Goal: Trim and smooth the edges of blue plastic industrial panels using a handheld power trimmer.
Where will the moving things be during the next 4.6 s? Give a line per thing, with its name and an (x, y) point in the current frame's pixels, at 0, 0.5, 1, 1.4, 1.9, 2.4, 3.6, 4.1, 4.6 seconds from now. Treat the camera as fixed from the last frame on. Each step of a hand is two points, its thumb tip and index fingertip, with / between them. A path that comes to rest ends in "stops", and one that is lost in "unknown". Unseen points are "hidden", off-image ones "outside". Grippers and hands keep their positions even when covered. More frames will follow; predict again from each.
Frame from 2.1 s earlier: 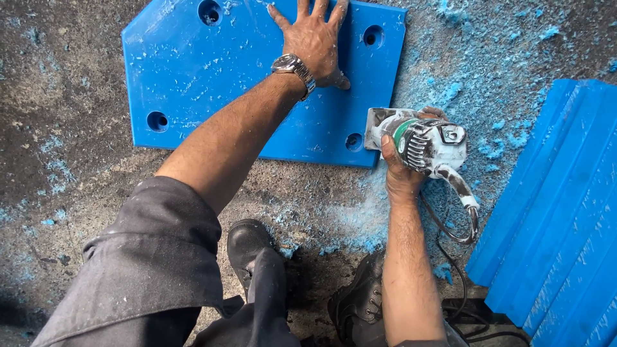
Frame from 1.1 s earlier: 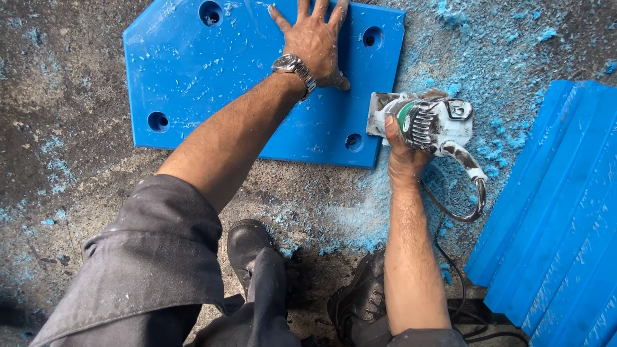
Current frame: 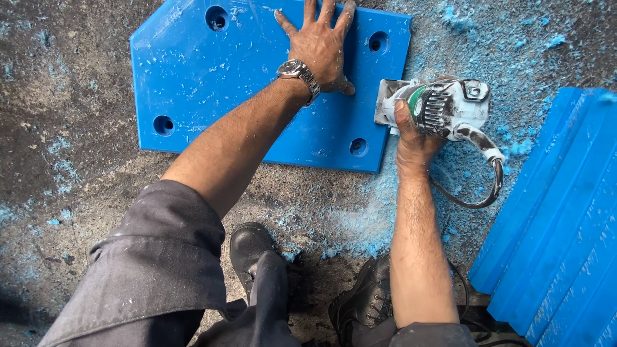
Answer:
corded power trimmer with green band: (434, 107) (435, 97) (437, 89) (439, 82) (442, 70) (446, 56) (457, 28) (460, 15) outside
left hand: (350, 91)/(351, 2) (349, 90)/(352, 2) (348, 89)/(355, 3) (348, 90)/(355, 2) (348, 90)/(355, 1) (349, 90)/(355, 1) (347, 83)/(355, 1) (345, 70)/(356, 2) (348, 85)/(355, 1)
right hand: (399, 109)/(440, 84) (399, 98)/(442, 73) (402, 91)/(440, 68) (402, 84)/(440, 63) (407, 73)/(437, 55) (410, 62)/(439, 41) (416, 39)/(445, 20) (420, 29)/(451, 9) (426, 8)/outside

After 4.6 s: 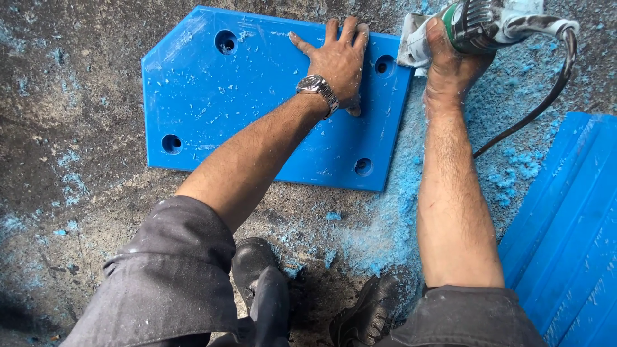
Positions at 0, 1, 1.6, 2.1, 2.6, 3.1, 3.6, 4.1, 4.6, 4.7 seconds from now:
corded power trimmer with green band: (467, 26) outside outside (527, 324) (390, 320) stops
small hand deburring tool: hidden hidden hidden hidden hidden hidden hidden (398, 244) (373, 194) (374, 196)
left hand: (353, 102)/(362, 22) (503, 254)/(520, 196) (455, 282)/(448, 240) (381, 265)/(367, 239) (386, 259)/(376, 234) (446, 326)/(442, 291) (366, 266)/(358, 242) (325, 218)/(344, 172) (327, 236)/(340, 168) (328, 236)/(340, 167)
right hand: (432, 32)/(464, 11) (442, 223)/(454, 190) (467, 235)/(448, 223) (467, 250)/(437, 230) (449, 259)/(438, 248) outside (401, 317)/(403, 315) (394, 257)/(403, 240) (376, 209)/(383, 197) (378, 210)/(384, 199)

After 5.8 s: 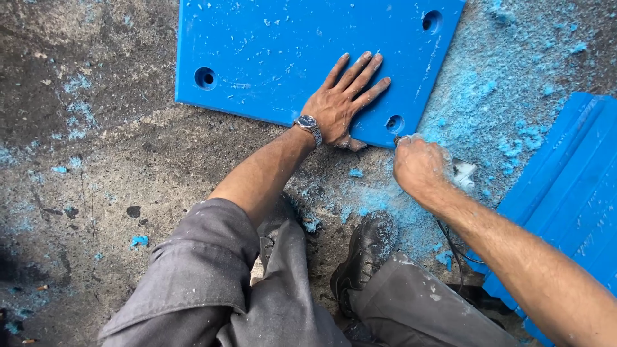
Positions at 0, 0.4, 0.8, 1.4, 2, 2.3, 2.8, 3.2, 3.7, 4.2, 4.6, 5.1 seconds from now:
small hand deburring tool: (398, 141) (403, 124) (407, 107) (411, 109) (414, 111) (420, 130) (429, 120) (436, 111) (446, 112) (409, 136) (421, 126) (437, 113)
left hand: (360, 161)/(389, 78) (357, 157)/(389, 76) (362, 161)/(389, 78) (356, 160)/(390, 79) (359, 160)/(391, 79) (358, 162)/(391, 80) (359, 161)/(392, 80) (360, 161)/(391, 79) (380, 131)/(393, 128) (370, 115)/(363, 102) (364, 115)/(369, 92) (369, 115)/(374, 96)
right hand: (401, 153)/(407, 148) (392, 125)/(395, 117) (404, 112)/(420, 101) (393, 129)/(397, 126) (411, 117)/(426, 109) (416, 135)/(425, 135) (388, 120)/(391, 113) (435, 111)/(447, 108) (448, 119)/(453, 116) (415, 147)/(416, 137) (381, 130)/(384, 131) (442, 114)/(450, 120)

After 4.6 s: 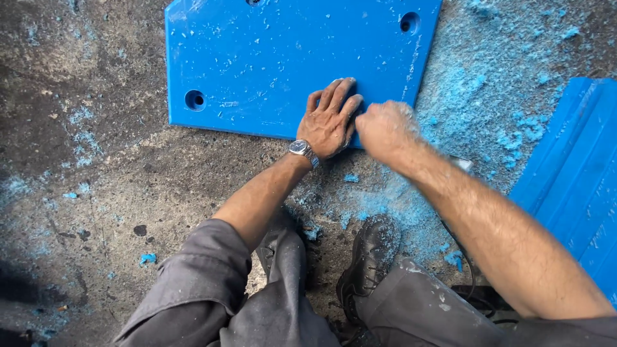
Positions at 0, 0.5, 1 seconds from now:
small hand deburring tool: (412, 126) (427, 112) (453, 131)
left hand: (354, 119)/(357, 97) (358, 118)/(362, 100) (405, 146)/(405, 137)
right hand: (372, 132)/(375, 133) (430, 113)/(441, 118) (450, 149)/(452, 128)

